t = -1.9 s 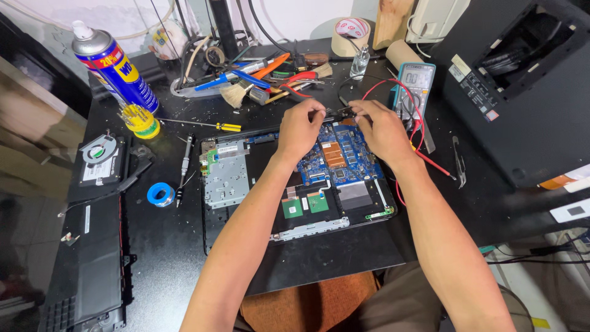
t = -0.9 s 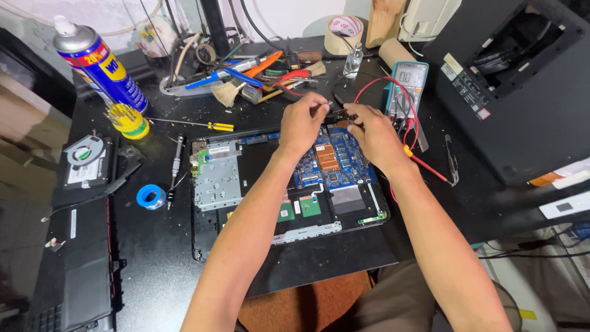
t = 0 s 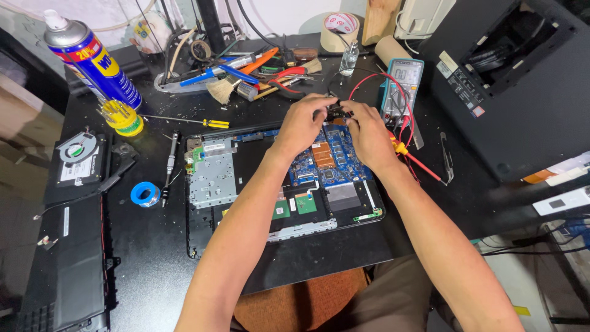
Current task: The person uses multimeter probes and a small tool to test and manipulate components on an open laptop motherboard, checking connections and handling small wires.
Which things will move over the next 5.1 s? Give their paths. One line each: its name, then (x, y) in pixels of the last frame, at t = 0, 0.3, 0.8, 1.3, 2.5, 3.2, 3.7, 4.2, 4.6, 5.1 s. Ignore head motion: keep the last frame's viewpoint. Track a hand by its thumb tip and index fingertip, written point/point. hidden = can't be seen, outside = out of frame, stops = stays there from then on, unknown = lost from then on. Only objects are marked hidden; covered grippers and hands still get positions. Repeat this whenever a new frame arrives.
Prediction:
thin black laptop cable: (335, 112) (336, 114) (335, 117) (337, 116) (337, 118) (336, 119) (335, 120) (331, 126) stops
left hand: (326, 115)/(336, 97) (328, 119)/(335, 102) (326, 121)/(335, 107) (330, 119)/(331, 108) (324, 121)/(330, 122) (322, 122)/(329, 119) (324, 123)/(325, 110) (321, 127)/(328, 125) (320, 135)/(329, 132) (328, 130)/(327, 128)
right hand: (351, 122)/(344, 104) (351, 122)/(344, 105) (351, 120)/(345, 110) (356, 131)/(349, 109) (356, 131)/(347, 125) (357, 133)/(343, 125) (340, 129)/(337, 109) (341, 136)/(337, 128) (343, 135)/(338, 127) (336, 134)/(336, 127)

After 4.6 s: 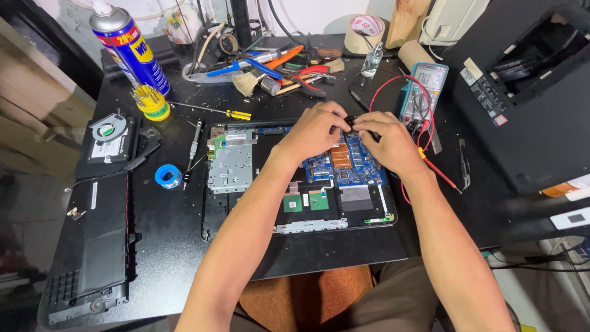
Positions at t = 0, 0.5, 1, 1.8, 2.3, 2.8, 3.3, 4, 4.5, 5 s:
right hand: (361, 134)/(357, 126) (354, 133)/(356, 126) (354, 130)/(355, 125) (354, 131)/(354, 124) (355, 132)/(356, 126) (363, 131)/(359, 126) (364, 137)/(358, 127) (362, 140)/(359, 131) stops

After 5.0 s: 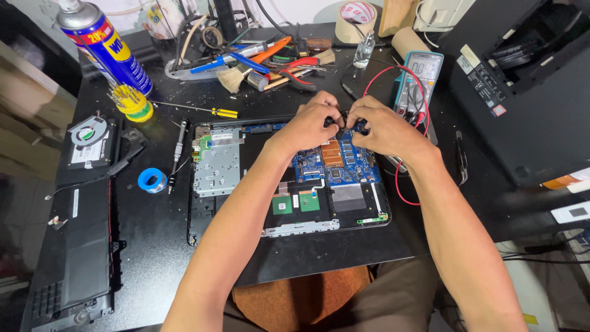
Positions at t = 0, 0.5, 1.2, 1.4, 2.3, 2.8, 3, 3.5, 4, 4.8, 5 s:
left hand: (336, 131)/(339, 126) (334, 130)/(344, 134) (323, 141)/(341, 136) (314, 139)/(333, 133) (337, 170)/(337, 146) (322, 158)/(325, 151) (285, 139)/(296, 129) (236, 132)/(244, 123) (259, 137)/(267, 130) (211, 125)/(213, 120) (219, 144)/(211, 140)
right hand: (354, 141)/(350, 127) (391, 118)/(382, 110) (400, 147)/(401, 138) (416, 148)/(415, 139) (458, 144)/(460, 138) (421, 146)/(427, 132) (402, 157)/(410, 138) (453, 138)/(457, 129) (490, 136)/(495, 129) (300, 159)/(296, 142) (252, 157)/(248, 142)

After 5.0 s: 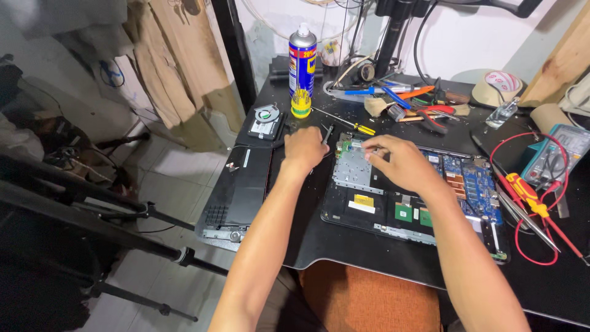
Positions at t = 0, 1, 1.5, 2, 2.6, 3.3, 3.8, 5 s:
silver precision screwdriver: (326, 137) (349, 124) (339, 121) (335, 143) (339, 137) (358, 131) (379, 130) (359, 145)
small metal screwdriver bit: hidden (323, 138) (322, 119) (315, 123) (307, 127) hidden hidden (294, 133)
left hand: (326, 147)/(320, 143) (325, 123)/(329, 124) (317, 120)/(321, 115) (332, 139)/(334, 139) (306, 126)/(308, 126) (292, 132)/(297, 126) (300, 125)/(302, 120) (337, 153)/(338, 149)
right hand: (367, 157)/(365, 146) (362, 124)/(373, 111) (364, 128)/(368, 122) (340, 152)/(337, 136) (350, 145)/(349, 133) (358, 141)/(357, 128) (369, 142)/(362, 124) (368, 164)/(363, 154)

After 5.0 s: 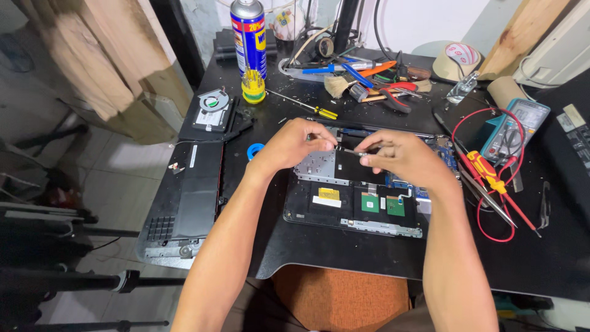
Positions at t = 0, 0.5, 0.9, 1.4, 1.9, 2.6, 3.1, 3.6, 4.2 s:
silver precision screwdriver: (367, 155) (405, 109) (400, 116) (384, 116) (393, 122) (397, 132) (398, 133) (407, 125) (403, 122)
left hand: (331, 148)/(333, 143) (324, 123)/(322, 109) (303, 128)/(308, 112) (305, 127)/(307, 111) (334, 137)/(334, 117) (343, 152)/(346, 141) (348, 158)/(352, 148) (346, 151)/(349, 137) (347, 143)/(346, 124)
right hand: (366, 162)/(361, 149) (405, 109)/(415, 104) (403, 118)/(410, 113) (391, 120)/(398, 115) (406, 121)/(416, 109) (417, 123)/(428, 108) (414, 125)/(425, 112) (426, 116)/(444, 99) (420, 110)/(436, 98)

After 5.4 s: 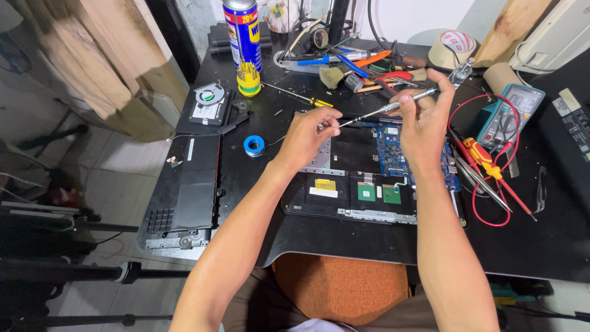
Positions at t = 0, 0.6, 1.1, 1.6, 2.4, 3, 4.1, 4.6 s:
silver precision screwdriver: (391, 107) (385, 107) (402, 100) (432, 105) (427, 106) stops
left hand: (338, 131)/(339, 115) (333, 132)/(335, 118) (348, 144)/(346, 120) (368, 178)/(372, 163) stops
right hand: (403, 94)/(429, 74) (384, 107)/(428, 69) (402, 99)/(455, 69) (418, 111)/(461, 80) (411, 113)/(451, 78) (406, 114)/(444, 76) (412, 113)/(444, 76) (413, 114)/(445, 76)

